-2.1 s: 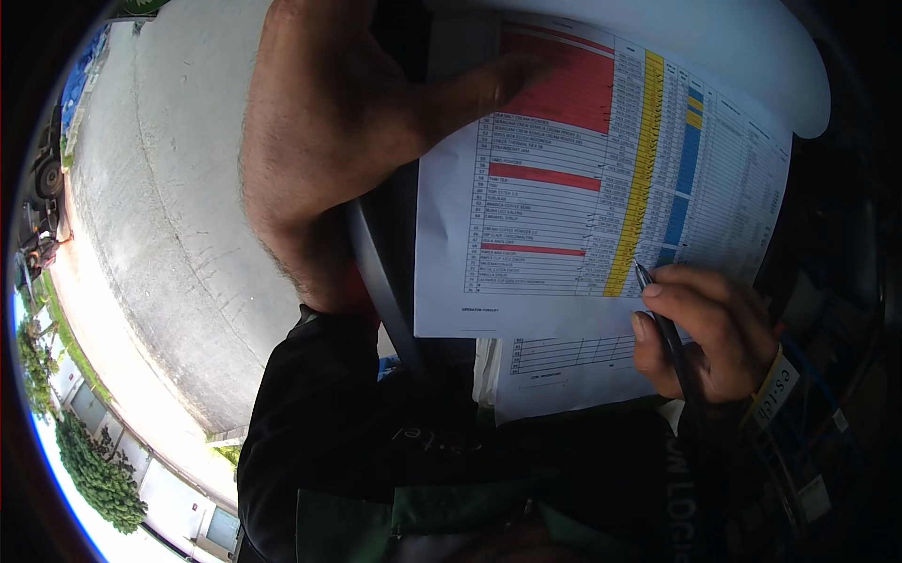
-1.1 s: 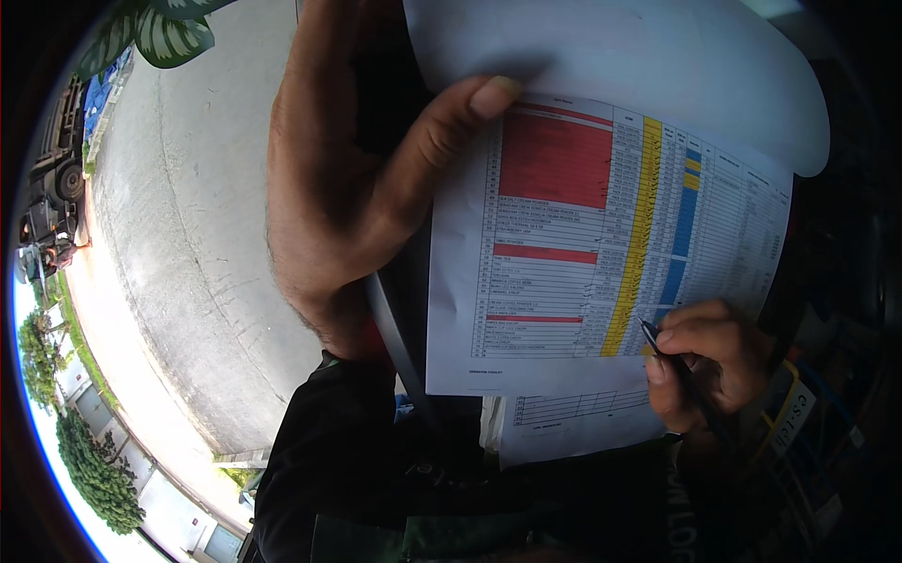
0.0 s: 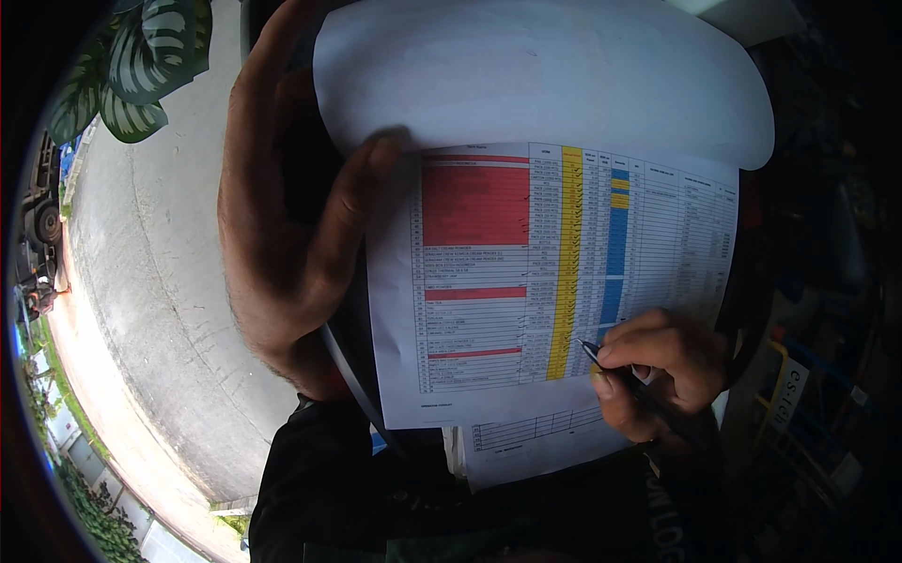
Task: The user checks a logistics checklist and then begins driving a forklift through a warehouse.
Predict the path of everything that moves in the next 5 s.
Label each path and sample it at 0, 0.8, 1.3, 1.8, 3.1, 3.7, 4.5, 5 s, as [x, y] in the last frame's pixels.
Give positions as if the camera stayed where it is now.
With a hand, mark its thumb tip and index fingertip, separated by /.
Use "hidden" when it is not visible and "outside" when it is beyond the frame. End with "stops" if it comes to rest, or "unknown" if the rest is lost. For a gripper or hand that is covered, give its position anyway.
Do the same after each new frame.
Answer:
stapled colour-coded checklist: [552, 273] [565, 269] [568, 291] [558, 273] [554, 261] [548, 263] [535, 267] [548, 265]
black pen: [637, 390] [648, 388] [674, 411] [716, 348] [665, 299] [667, 299] [667, 297] [704, 296]
left hand: [372, 137]/[294, 6] [386, 157]/[293, 8] [409, 280]/[157, 139] [463, 386]/[437, 263] [461, 369]/[426, 311] [461, 388]/[436, 322] [446, 363]/[397, 346] [443, 358]/[391, 348]
right hand: [591, 378]/[609, 358] [596, 375]/[609, 355] [630, 396]/[646, 378] [680, 330]/[703, 291] [625, 282]/[635, 231] [624, 278]/[636, 233] [631, 275]/[643, 229] [663, 267]/[669, 233]

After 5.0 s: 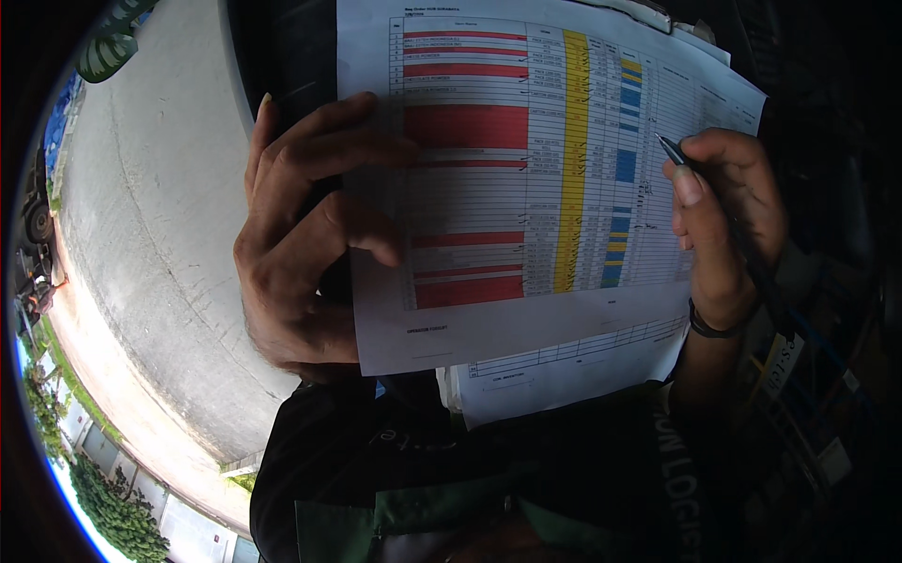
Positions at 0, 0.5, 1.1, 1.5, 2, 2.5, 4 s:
stapled colour-coded checklist: [550, 169] [548, 167] [553, 165] [554, 167] [560, 167] [571, 171] [610, 71]
black pen: [726, 218] [728, 216] [738, 222] [746, 191] [775, 140] hidden hidden
left hand: [431, 276]/[370, 264] [416, 273]/[367, 265] [422, 287]/[360, 265] [430, 308]/[397, 251] [432, 286]/[427, 232] [427, 281]/[435, 223] [774, 298]/[805, 213]
right hand: [681, 180]/[685, 145] [690, 179]/[687, 145] [691, 181]/[692, 155] [684, 178]/[685, 149] [740, 160]/[710, 163] [716, 8]/[732, 10] [850, 187]/[861, 200]

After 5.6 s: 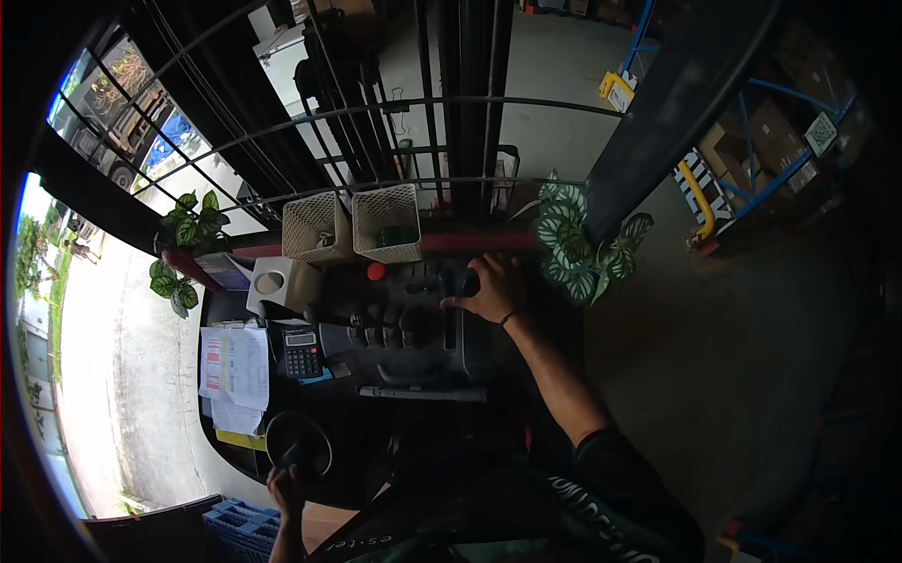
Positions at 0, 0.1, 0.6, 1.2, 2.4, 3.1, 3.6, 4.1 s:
black hydraulic lever: [358, 321] [358, 321] [358, 321] [285, 339] [314, 315] stops
forklift: [395, 345] [396, 345] [399, 346] [379, 355] stops
left hand: [301, 460]/[303, 465] [264, 439]/[265, 455] [302, 405]/[277, 398] [272, 336]/[278, 335] [249, 434]/[250, 453] [298, 393]/[291, 409] [252, 409]/[256, 427] [299, 389]/[295, 403]
right hand: [445, 308]/[474, 268] [446, 309]/[474, 267] [447, 327]/[471, 272] [445, 330]/[465, 268] [442, 319]/[471, 275] [435, 316]/[468, 276] stops

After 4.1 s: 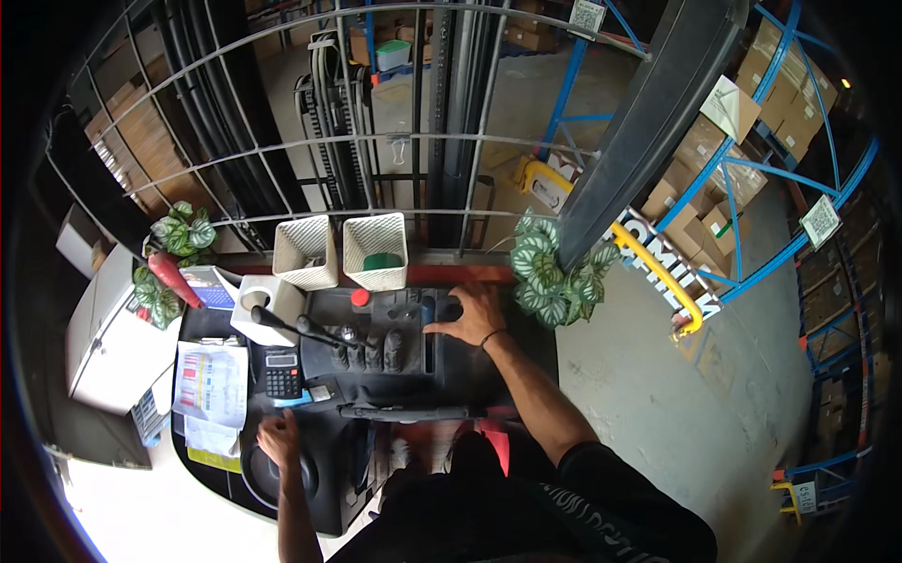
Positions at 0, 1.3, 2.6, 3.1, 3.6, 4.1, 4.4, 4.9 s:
forklift: [366, 373] [362, 369] [376, 362] stops
left hand: [285, 412]/[280, 427] [266, 488]/[266, 502] [246, 447]/[249, 461] stops
right hand: [429, 332]/[453, 292] [425, 329]/[455, 302] [434, 316]/[464, 292] stops

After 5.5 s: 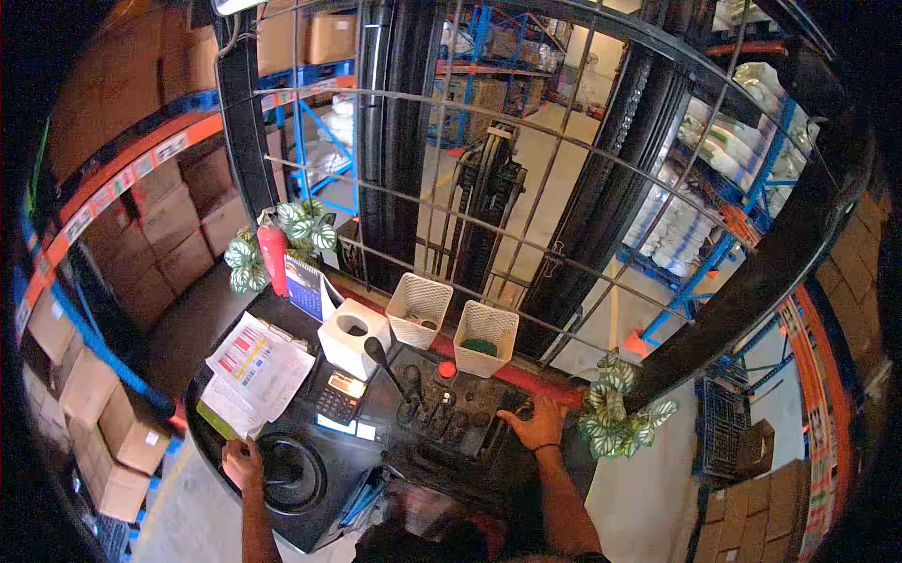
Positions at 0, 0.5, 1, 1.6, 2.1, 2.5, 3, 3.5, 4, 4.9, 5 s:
left hand: [247, 437]/[244, 449] [250, 434]/[247, 447] [251, 432]/[247, 445] [247, 435]/[244, 448] [244, 432]/[239, 444] [247, 434]/[239, 440] [248, 432]/[242, 443] [245, 436]/[240, 446] [242, 457]/[237, 465] [336, 493]/[322, 493] [339, 490]/[324, 489]
right hand: [498, 416]/[531, 398] [499, 417]/[531, 401] [497, 417]/[530, 399] [497, 415]/[529, 400] [496, 416]/[526, 399] [496, 416]/[530, 399] [495, 415]/[530, 392] [494, 418]/[529, 393] [494, 419]/[529, 393] [492, 439]/[518, 397] [492, 441]/[517, 397]

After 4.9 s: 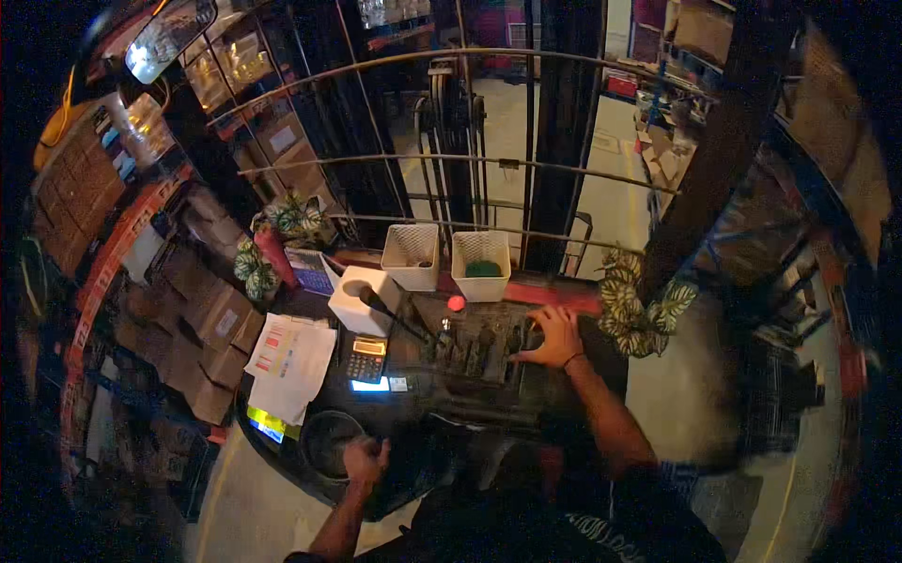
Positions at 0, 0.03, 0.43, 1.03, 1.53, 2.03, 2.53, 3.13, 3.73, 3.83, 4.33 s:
black steering wheel with knob: [335, 446] [335, 446] [332, 446] [329, 453] [333, 449] [334, 468] [333, 467] [349, 432] [344, 441] stops
black travel control handle: [533, 335] [531, 337] [534, 329] [535, 328] [534, 340] [532, 322] [529, 320] [516, 296] [515, 304] [516, 306] [526, 296]
forklift: [448, 366] [448, 368] [446, 364] [446, 366] [446, 367] [446, 364] [449, 362] [444, 332] [443, 338] [444, 336] [453, 337]
left hand: [384, 448]/[373, 452] [386, 444]/[374, 447] [333, 394]/[324, 403] [297, 447]/[293, 453] [313, 408]/[306, 420] [292, 450]/[297, 466] [308, 430]/[310, 445] [376, 410]/[371, 426] [336, 374]/[331, 390] [349, 377]/[345, 393] [329, 384]/[327, 400]
right hand: [513, 361]/[532, 314] [513, 362]/[531, 314] [514, 349]/[537, 307] [512, 347]/[539, 311] [521, 362]/[531, 315] [517, 338]/[532, 304] [518, 348]/[526, 300] [503, 321]/[510, 276] [501, 323]/[512, 286] [503, 322]/[513, 287] [513, 306]/[527, 279]

